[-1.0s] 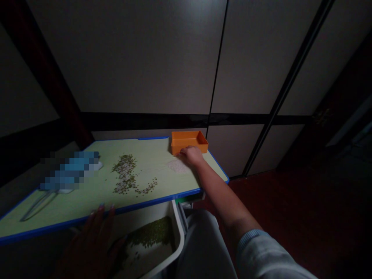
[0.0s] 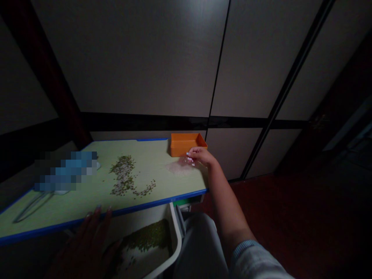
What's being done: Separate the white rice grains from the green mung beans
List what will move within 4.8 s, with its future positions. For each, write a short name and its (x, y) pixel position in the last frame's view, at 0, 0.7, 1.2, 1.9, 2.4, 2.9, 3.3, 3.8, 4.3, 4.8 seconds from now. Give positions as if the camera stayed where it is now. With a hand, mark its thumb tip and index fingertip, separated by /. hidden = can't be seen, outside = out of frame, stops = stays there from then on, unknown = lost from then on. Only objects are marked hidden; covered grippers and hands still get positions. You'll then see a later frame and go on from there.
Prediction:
small clear plastic scoop: (184, 162) (180, 170) (185, 153) (185, 153) (157, 173) (154, 180) (156, 181) (165, 176) stops
right hand: (186, 155)/(190, 157) (180, 168)/(183, 167) (187, 148)/(190, 152) (189, 148)/(190, 153) (161, 167)/(161, 168) (158, 174)/(159, 176) (161, 173)/(162, 176) (171, 172)/(169, 174) stops

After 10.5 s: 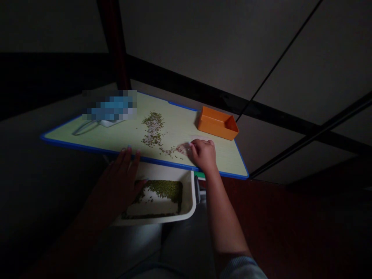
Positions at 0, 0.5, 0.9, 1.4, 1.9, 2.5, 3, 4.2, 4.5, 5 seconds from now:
small clear plastic scoop: (184, 148) (182, 147) (181, 148) stops
right hand: (190, 144)/(191, 146) (189, 143)/(189, 145) (188, 145)/(188, 146) (188, 146)/(187, 148) (188, 145)/(188, 146) (185, 145)/(186, 146) (187, 146)/(186, 147) (185, 146)/(184, 147) (184, 147)/(182, 148) (185, 145)/(185, 147)

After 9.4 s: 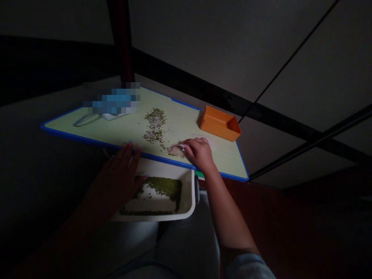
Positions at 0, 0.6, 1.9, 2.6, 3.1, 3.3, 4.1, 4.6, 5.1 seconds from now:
small clear plastic scoop: (176, 149) (177, 148) (172, 148) (168, 149) (168, 151) (168, 151) (164, 148) (165, 147) (170, 147)
right hand: (183, 145)/(182, 146) (183, 145)/(184, 146) (179, 145)/(180, 145) (174, 144)/(175, 146) (174, 147)/(175, 148) (174, 147)/(175, 148) (171, 144)/(172, 145) (171, 143)/(172, 144) (176, 141)/(175, 144)

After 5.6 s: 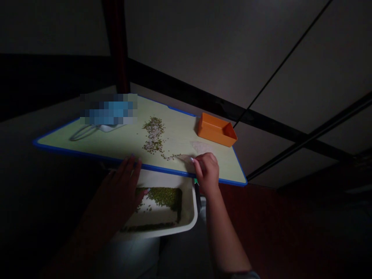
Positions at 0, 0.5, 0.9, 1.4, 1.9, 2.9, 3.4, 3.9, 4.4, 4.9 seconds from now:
small clear plastic scoop: (185, 160) (191, 165) (189, 163) (188, 164) (187, 165) (176, 166) (179, 167) (180, 165) (186, 161) (187, 162)
right hand: (193, 159)/(192, 164) (197, 167)/(197, 172) (195, 164)/(195, 169) (193, 166)/(195, 169) (193, 168)/(194, 172) (180, 166)/(183, 171) (179, 171)/(180, 174) (184, 168)/(186, 171) (190, 164)/(191, 168) (191, 165)/(193, 169)

